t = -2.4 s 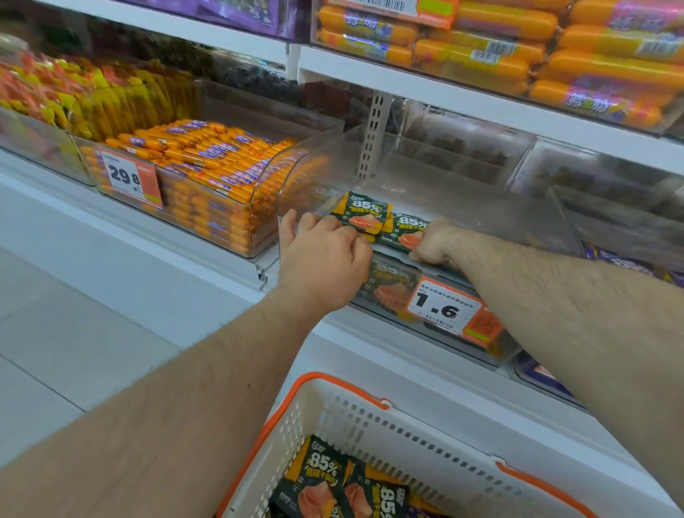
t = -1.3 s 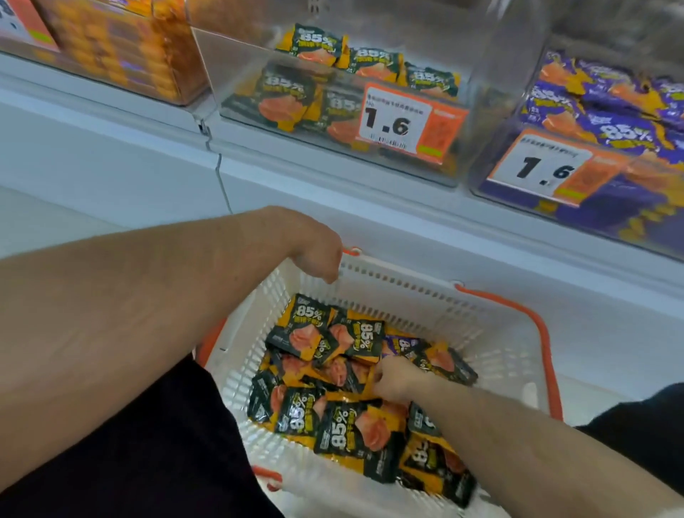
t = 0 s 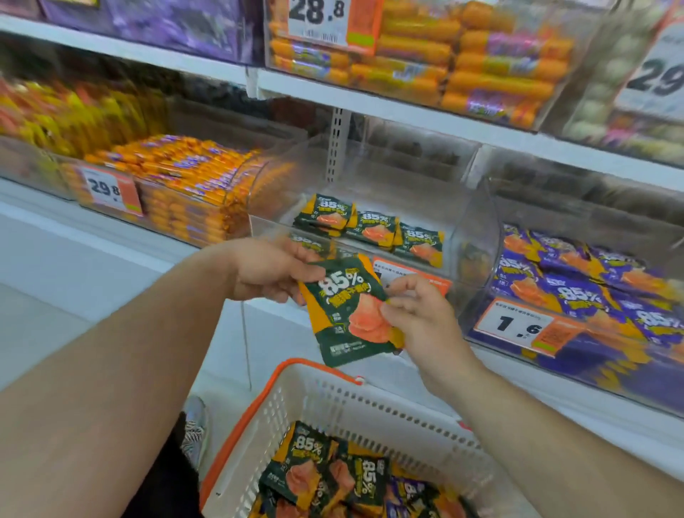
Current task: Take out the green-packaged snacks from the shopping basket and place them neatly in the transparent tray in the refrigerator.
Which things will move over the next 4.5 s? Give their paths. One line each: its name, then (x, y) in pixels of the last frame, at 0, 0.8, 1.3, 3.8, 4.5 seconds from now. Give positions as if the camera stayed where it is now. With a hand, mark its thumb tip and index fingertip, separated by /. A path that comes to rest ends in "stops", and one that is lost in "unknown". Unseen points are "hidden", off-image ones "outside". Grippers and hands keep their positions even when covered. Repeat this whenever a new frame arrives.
green snack packet: (348, 309) (393, 182) (405, 237) (421, 239) (421, 239)
green snack packet: hidden hidden hidden outside (329, 375)
left hand: (324, 279)/(321, 283) (320, 183)/(329, 188) (338, 223)/(333, 249) (339, 399)/(329, 389) (315, 348)/(302, 334)
right hand: (383, 310)/(386, 295) (415, 206)/(405, 188) (411, 242)/(415, 240) outside (350, 358)/(356, 358)

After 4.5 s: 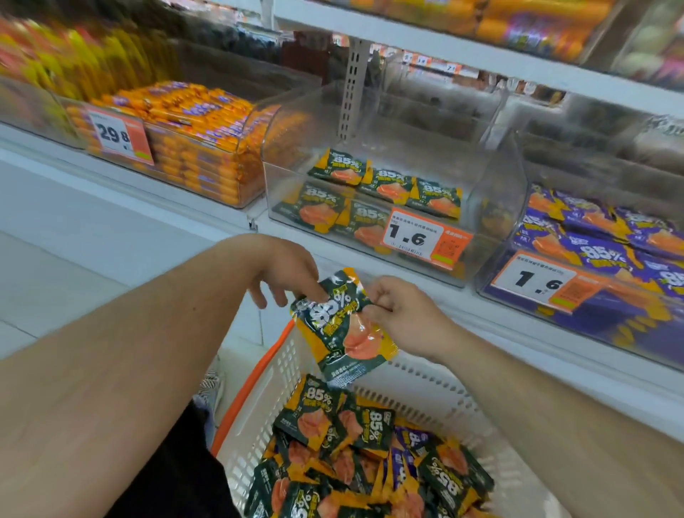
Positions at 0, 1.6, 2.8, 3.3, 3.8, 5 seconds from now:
green snack packet: (342, 327) (332, 167) (342, 167) stops
green snack packet: (366, 425) (366, 425) hidden (349, 414) (370, 419) (376, 155)
left hand: (330, 298)/(317, 286) (319, 252)/(329, 258) unknown
right hand: (364, 310)/(371, 309) (336, 161)/(340, 180) unknown

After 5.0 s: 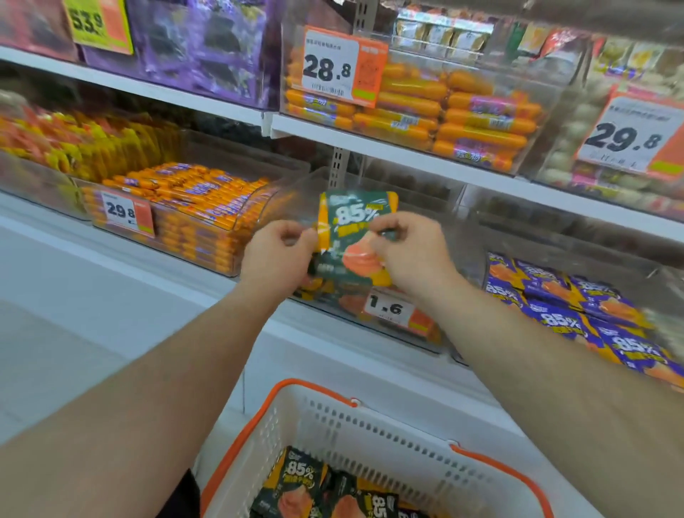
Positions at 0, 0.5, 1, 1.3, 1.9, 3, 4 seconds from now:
green snack packet: (356, 237) (366, 252) (364, 252) (371, 256) stops
green snack packet: (366, 505) (366, 505) (366, 505) (366, 505) (362, 499) (356, 342) (411, 262)
left hand: (309, 232)/(312, 234) (310, 286)/(322, 246) (319, 282)/(331, 291) (305, 396)/(313, 394) (310, 405)/(314, 410) (351, 310)/(345, 298) (360, 289)/(357, 252)
right hand: (370, 239)/(368, 230) (365, 280)/(362, 268) (365, 270)/(369, 272) (347, 328)/(348, 336) (298, 480)/(320, 487) (390, 346)/(378, 340) (390, 298)/(399, 308)

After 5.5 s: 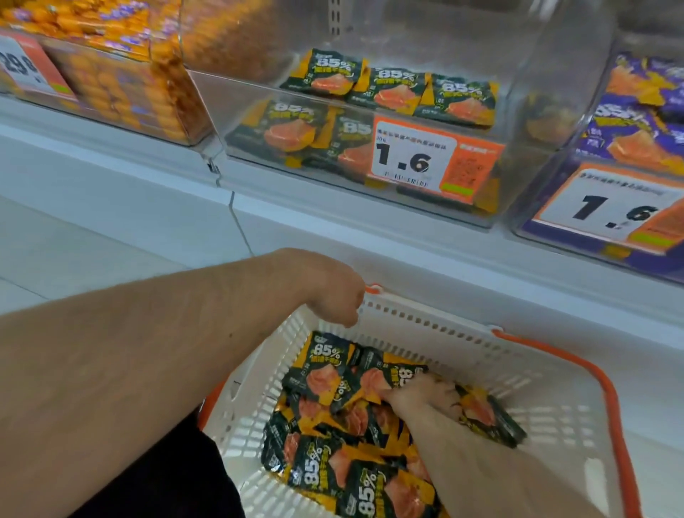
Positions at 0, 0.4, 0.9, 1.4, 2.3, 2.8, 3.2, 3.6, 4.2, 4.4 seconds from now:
green snack packet: hidden (388, 364) (336, 268) (339, 57) (325, 66) (320, 61) (325, 68) stops
green snack packet: (321, 367) (321, 367) (321, 367) (321, 367) (321, 367) (321, 367) (321, 367) (321, 367) (314, 359) (327, 350)
left hand: (358, 312)/(355, 303) (357, 320)/(354, 295) (321, 269)/(327, 256) (272, 53)/(272, 60) (262, 62)/(284, 76) (270, 27)/(265, 62) (327, 291)/(298, 297) (337, 296)/(316, 299) (328, 282)/(321, 280) (328, 268)/(311, 274)

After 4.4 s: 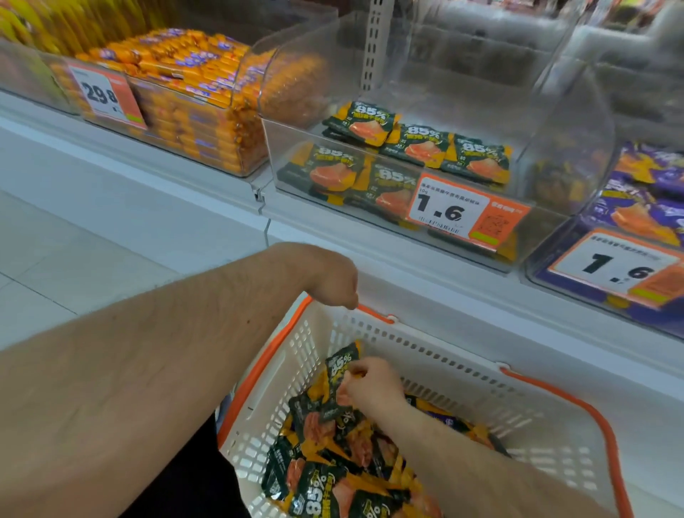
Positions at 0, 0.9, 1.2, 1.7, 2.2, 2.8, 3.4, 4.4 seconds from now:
green snack packet: (340, 376) (376, 172) (434, 112) (421, 134) (416, 138) (423, 139) stops
green snack packet: hidden (330, 407) (330, 407) (330, 407) (330, 407) (330, 407) (332, 408) (363, 299)
left hand: (358, 297)/(339, 301) (328, 113)/(316, 112) (356, 152)/(357, 139) (371, 144)/(355, 143) (370, 146)/(360, 143) (362, 317)/(336, 310) (368, 319)/(359, 310) (383, 261)/(379, 235)
right hand: (349, 375)/(345, 362) (416, 198)/(407, 156) (462, 117)/(452, 96) (433, 153)/(434, 148) (439, 155)/(435, 153) (402, 240)/(399, 244) (326, 408)/(353, 406) (382, 257)/(380, 253)

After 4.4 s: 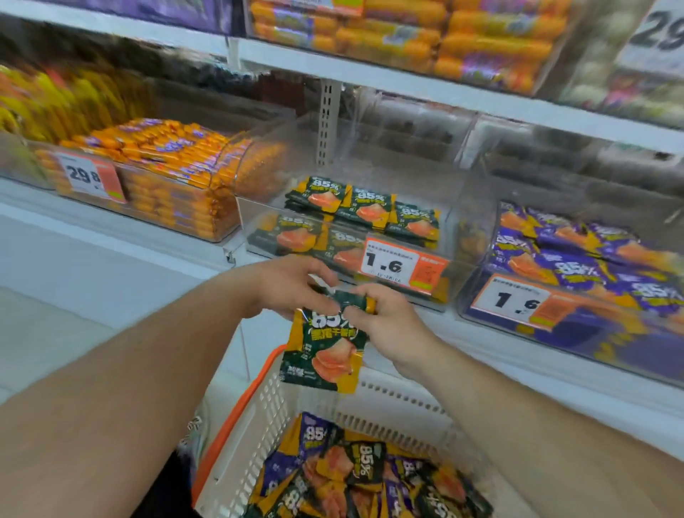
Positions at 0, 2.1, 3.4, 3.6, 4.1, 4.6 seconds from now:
green snack packet: (327, 342) (406, 215) (416, 221) stops
green snack packet: (355, 462) hidden (356, 452) (351, 416) (336, 326) (303, 208)
left hand: (342, 309)/(338, 286) (351, 230)/(356, 219) (341, 365)/(336, 358) (341, 356)/(338, 343) (318, 320)/(313, 312) (291, 218)/(288, 211)
right hand: (341, 305)/(339, 302) (421, 207)/(424, 204) (365, 472)/(353, 451) (374, 423)/(364, 420) (364, 311)/(359, 323) (343, 191)/(334, 204)

